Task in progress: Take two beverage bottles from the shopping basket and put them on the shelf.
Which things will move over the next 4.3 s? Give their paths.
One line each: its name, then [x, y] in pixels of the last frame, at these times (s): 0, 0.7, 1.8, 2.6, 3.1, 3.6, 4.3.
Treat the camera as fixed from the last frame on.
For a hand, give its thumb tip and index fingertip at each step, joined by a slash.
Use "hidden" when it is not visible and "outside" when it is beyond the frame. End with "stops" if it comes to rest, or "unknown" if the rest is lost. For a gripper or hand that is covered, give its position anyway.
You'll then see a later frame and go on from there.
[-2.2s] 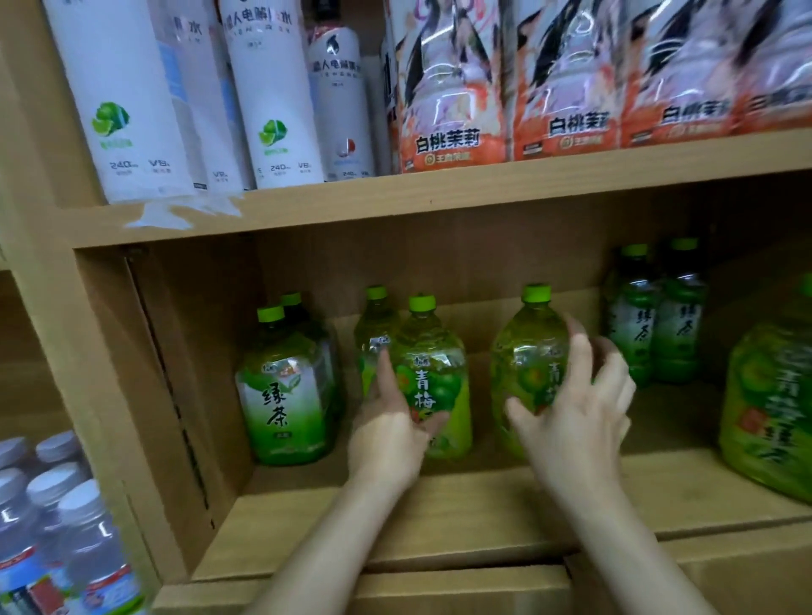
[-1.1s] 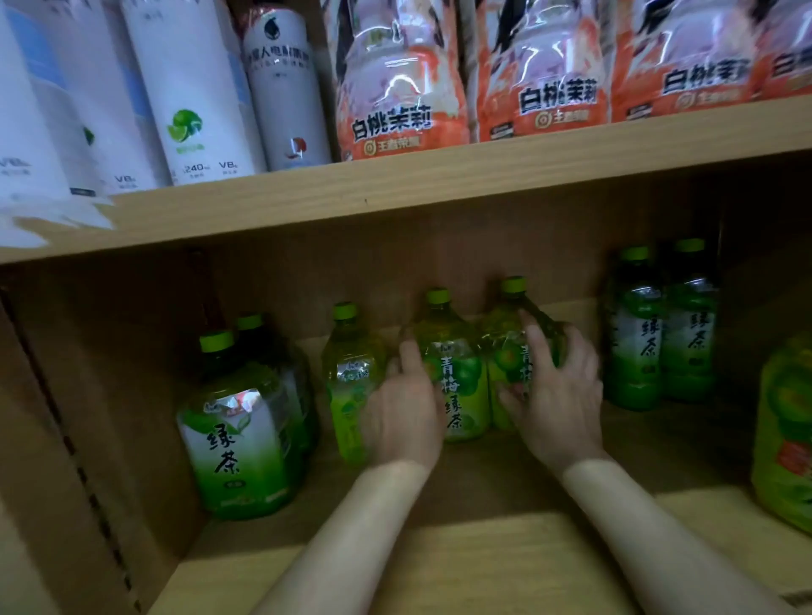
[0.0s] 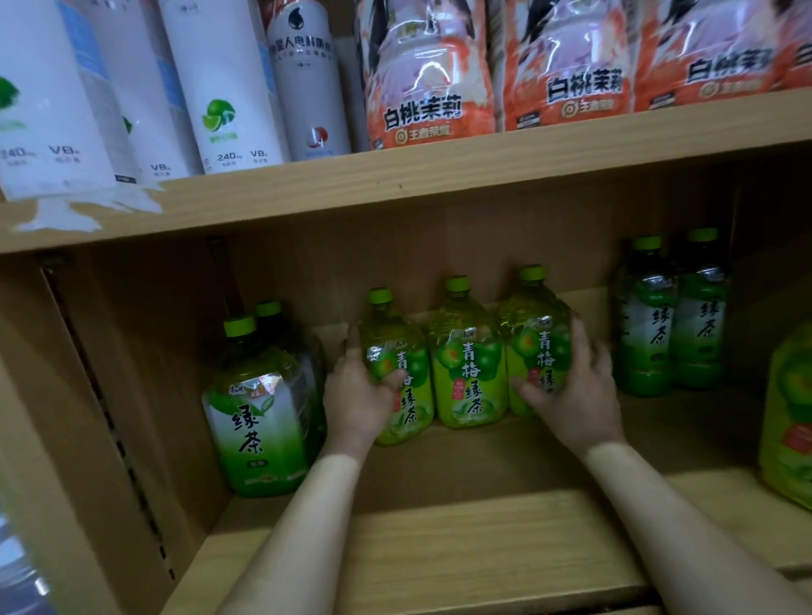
large green plum tea bottle: [396, 370] [414, 358] [415, 302] stops
large green plum tea bottle: [790, 416] [790, 416] [617, 429] [409, 380] [402, 392] stops
left hand: [401, 370]/[350, 327] [446, 380]/[392, 317] [672, 481]/[563, 347] [417, 410]/[360, 346] [768, 523]/[772, 486] unknown
right hand: [511, 379]/[575, 315] [523, 388]/[575, 318] [627, 442]/[647, 343] [526, 518]/[504, 475] unknown

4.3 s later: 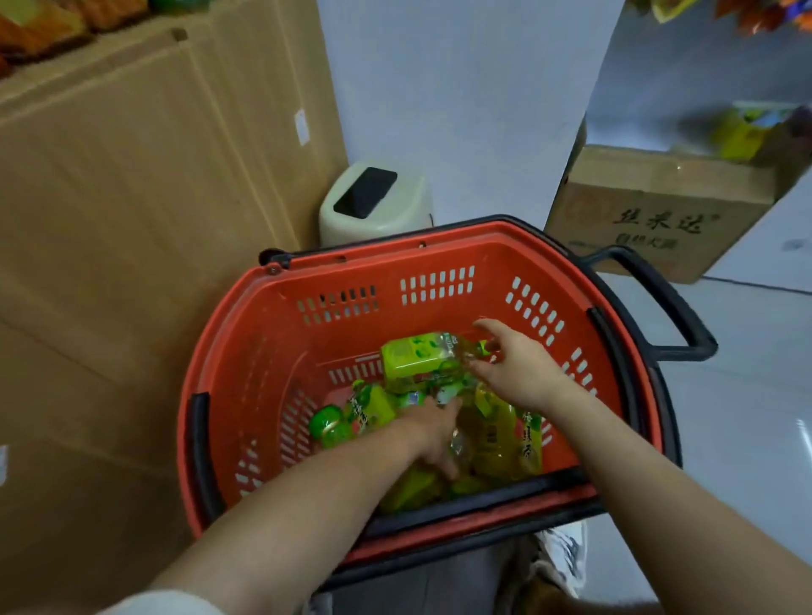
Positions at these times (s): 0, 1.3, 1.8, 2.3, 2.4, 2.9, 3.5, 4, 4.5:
large green plum tea bottle: [429, 359] [383, 354] outside hidden hidden hidden hidden hidden hidden
large green plum tea bottle: [495, 434] [470, 395] hidden hidden hidden hidden hidden hidden hidden
left hand: [456, 480]/[455, 395] [380, 386]/[350, 351] outside unknown
right hand: [470, 364]/[472, 319] [448, 373]/[483, 345] outside/[51, 107] unknown

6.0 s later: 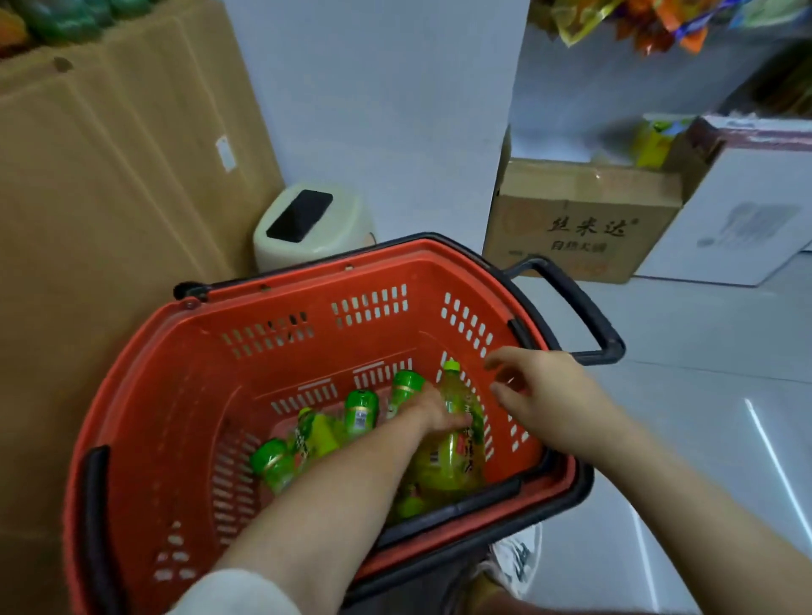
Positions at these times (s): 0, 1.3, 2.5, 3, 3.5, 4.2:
large green plum tea bottle: [449, 431] [477, 380] hidden hidden hidden hidden
left hand: [475, 419]/[434, 396] [429, 441]/[406, 429] unknown
right hand: [488, 382]/[476, 359] [442, 374]/[486, 312] unknown

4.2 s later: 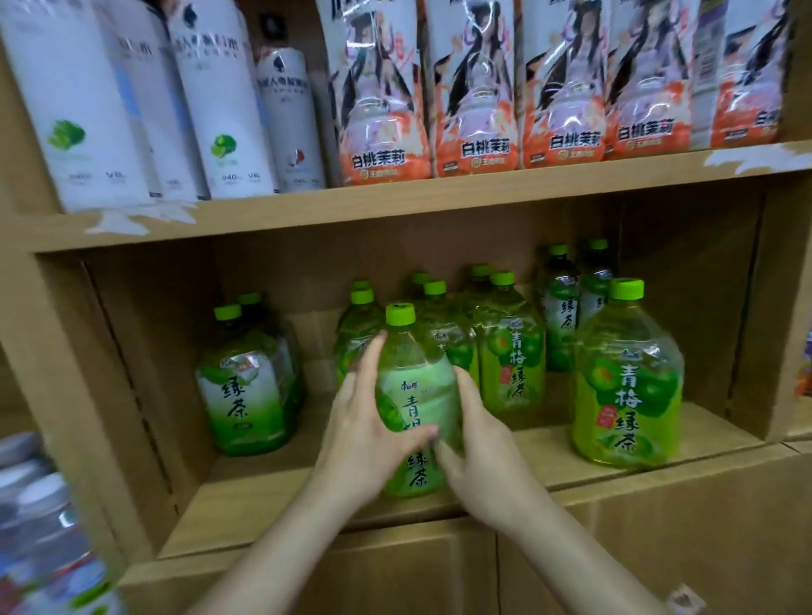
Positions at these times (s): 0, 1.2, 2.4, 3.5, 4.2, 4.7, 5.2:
large pale-label grape tea bottle: [414, 399] [371, 392] stops
large green plum tea bottle: [627, 378] [452, 383] [460, 374] stops
left hand: [437, 429]/[388, 328] [391, 423]/[337, 332] [434, 400]/[446, 352] outside outside outside outside
right hand: [427, 438]/[448, 357] [420, 412]/[490, 325] [608, 469]/[580, 443] outside outside outside outside

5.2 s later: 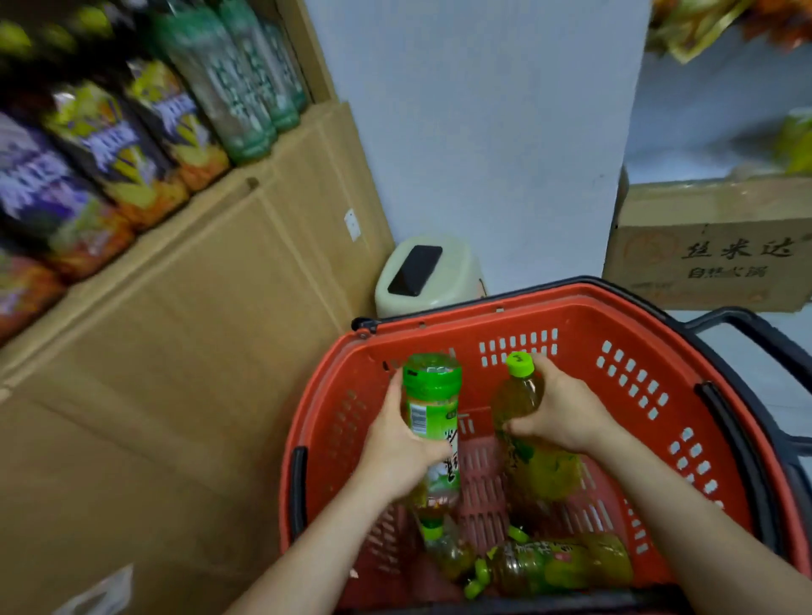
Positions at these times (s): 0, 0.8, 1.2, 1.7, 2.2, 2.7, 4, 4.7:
large green plum tea bottle: [535, 431] hidden hidden hidden hidden hidden outside outside
slim green tea bottle: [433, 437] hidden hidden hidden hidden outside outside outside

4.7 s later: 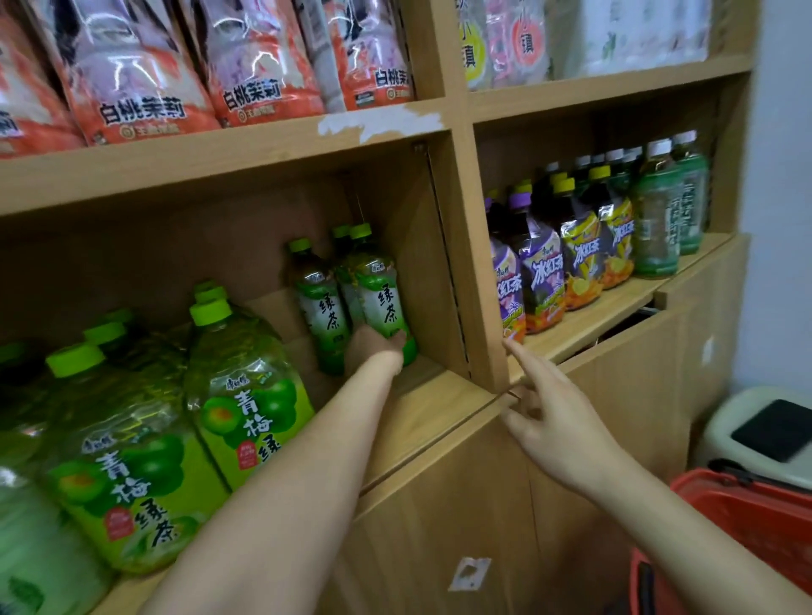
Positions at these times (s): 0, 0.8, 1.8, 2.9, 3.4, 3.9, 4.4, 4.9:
slim green tea bottle: hidden outside outside outside outside [580, 448] [431, 338] [433, 336]
slim green tea bottle: hidden outside outside outside [806, 610] [341, 409] [341, 364] [346, 347]
left hand: [401, 329]/[374, 333] outside outside outside outside/[703, 505] [355, 365]/[340, 279] [360, 364]/[354, 275] [376, 369]/[331, 291]
right hand: [503, 409]/[496, 336] outside outside outside outside [538, 416]/[583, 294] [380, 312]/[425, 237] [416, 382]/[451, 322]

